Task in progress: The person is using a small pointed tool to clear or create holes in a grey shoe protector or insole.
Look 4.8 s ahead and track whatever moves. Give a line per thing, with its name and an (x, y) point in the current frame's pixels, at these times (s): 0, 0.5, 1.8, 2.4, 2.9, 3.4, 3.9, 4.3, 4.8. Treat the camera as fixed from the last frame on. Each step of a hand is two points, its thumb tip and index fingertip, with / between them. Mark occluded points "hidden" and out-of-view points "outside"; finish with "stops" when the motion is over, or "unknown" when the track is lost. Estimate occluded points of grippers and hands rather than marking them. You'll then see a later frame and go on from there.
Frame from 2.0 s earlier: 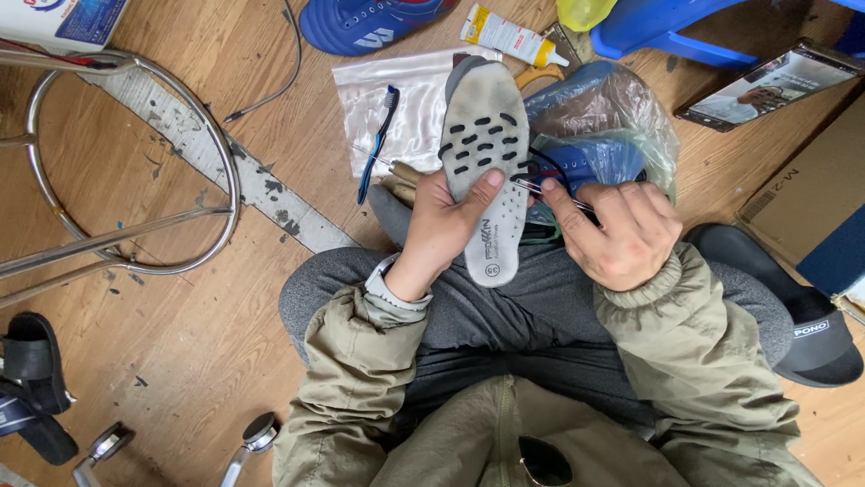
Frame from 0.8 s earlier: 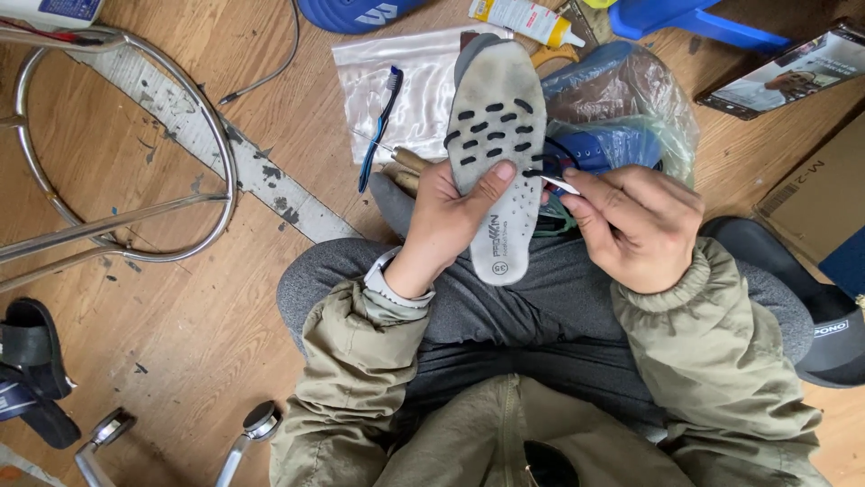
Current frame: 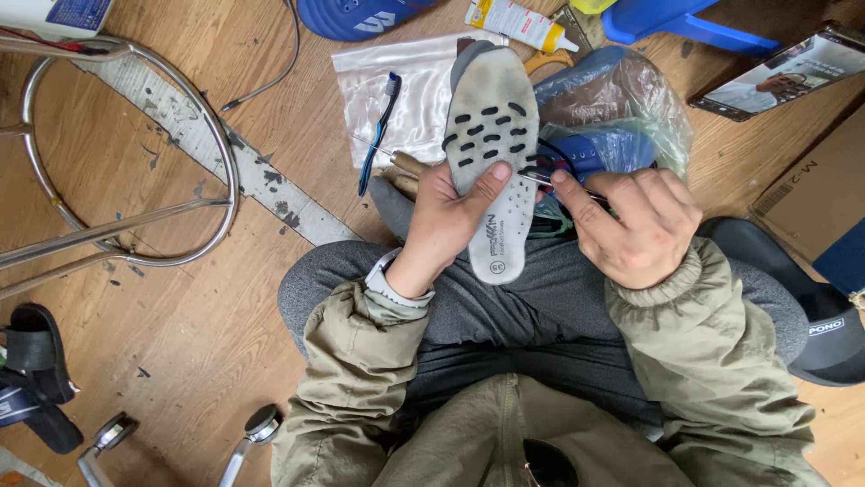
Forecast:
grey insole and protector laced with black cord: (492, 156) (490, 157) (497, 163) (497, 164) (493, 162) (498, 162) (505, 168) (488, 161) (487, 160)
metal tweezers: (546, 181) (544, 185) (553, 188) (553, 189) (547, 187) (555, 187) (573, 222) (551, 188) (552, 187)
left hand: (515, 164)/(515, 177) (518, 159)/(516, 181) (513, 171)/(514, 179) (518, 171)/(518, 179) (519, 169)/(521, 184) (510, 174)/(512, 184) (515, 192)/(516, 192) (519, 166)/(518, 182) (522, 163)/(517, 189)
right hand: (577, 191)/(553, 175) (563, 190)/(553, 177) (572, 193)/(559, 189) (572, 194)/(554, 191) (576, 191)/(556, 183) (573, 193)/(556, 190) (583, 208)/(563, 224) (565, 194)/(555, 177) (568, 185)/(559, 178)

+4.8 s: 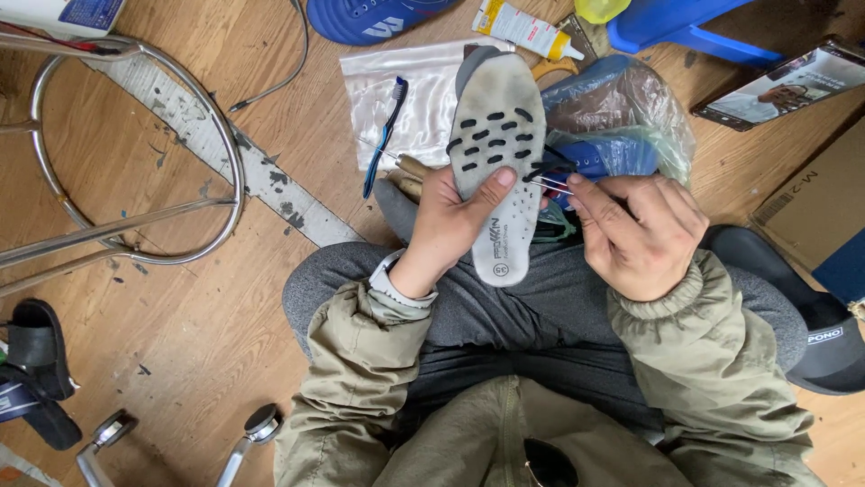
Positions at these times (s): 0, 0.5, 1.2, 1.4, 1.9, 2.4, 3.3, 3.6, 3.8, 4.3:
grey insole and protector laced with black cord: (497, 160) (505, 163) (505, 162) (505, 161) (510, 165) (498, 162) (508, 175) (506, 179) (500, 176) (502, 160)
left hand: (532, 162)/(526, 188) (533, 176)/(529, 192) (531, 178)/(530, 187) (528, 177)/(528, 185) (522, 182)/(523, 186) (520, 166)/(516, 184) (541, 192)/(543, 195) (532, 195)/(539, 196) (525, 187)/(534, 192) (543, 184)/(544, 193)
right hand: (576, 186)/(566, 179) (574, 199)/(557, 194) (577, 200)/(560, 190) (582, 199)/(560, 191) (585, 198)/(563, 205) (575, 190)/(566, 179) (572, 191)/(562, 177) (580, 197)/(564, 190) (573, 200)/(564, 183) (580, 190)/(559, 172)

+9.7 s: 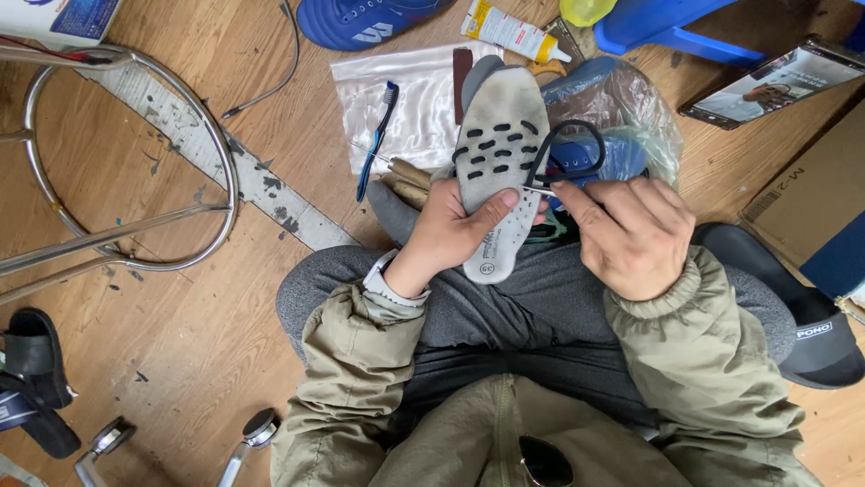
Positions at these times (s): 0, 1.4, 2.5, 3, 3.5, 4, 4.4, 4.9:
metal tweezers: (546, 191) (553, 195) (562, 211) (563, 210) (561, 210) (562, 186) (539, 181) (551, 189)
left hand: (533, 195)/(537, 209) (534, 190)/(526, 188) (506, 185)/(507, 159) (505, 183)/(505, 159) (503, 184)/(504, 162) (537, 176)/(523, 164) (547, 196)/(538, 184) (529, 190)/(532, 190)
right hand: (579, 198)/(554, 184) (568, 210)/(553, 186) (755, 46)/outside (759, 40)/outside (755, 39)/outside (549, 221)/(563, 159) (554, 188)/(546, 187) (566, 194)/(557, 180)

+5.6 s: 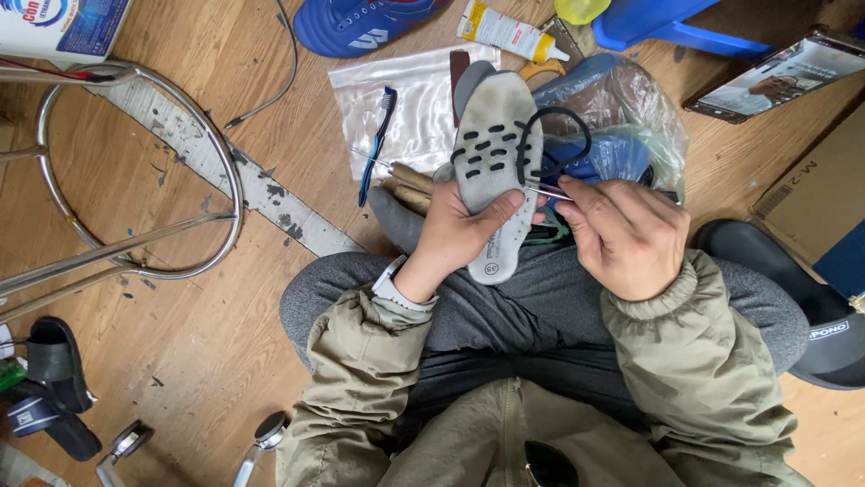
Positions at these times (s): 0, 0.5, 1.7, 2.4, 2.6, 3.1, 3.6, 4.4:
grey insole and protector laced with black cord: (499, 170) (507, 169) (540, 187) (452, 169) (455, 181) (498, 166) stops
metal tweezers: (554, 193) (553, 194) (626, 200) (634, 205) (581, 231) (569, 202) (570, 196) (576, 199)
left hand: (541, 197)/(536, 203) (544, 200)/(541, 204) (536, 240)/(521, 144) (478, 199)/(465, 173) (515, 201)/(488, 164) (525, 196)/(528, 161) (523, 195)/(523, 161) (516, 203)/(513, 171)
right hand: (564, 197)/(561, 181) (567, 197)/(556, 192) (577, 217)/(581, 224) (607, 209)/(590, 190) (572, 235)/(574, 217) (591, 207)/(571, 199) (596, 201)/(580, 191) (579, 197)/(582, 200)

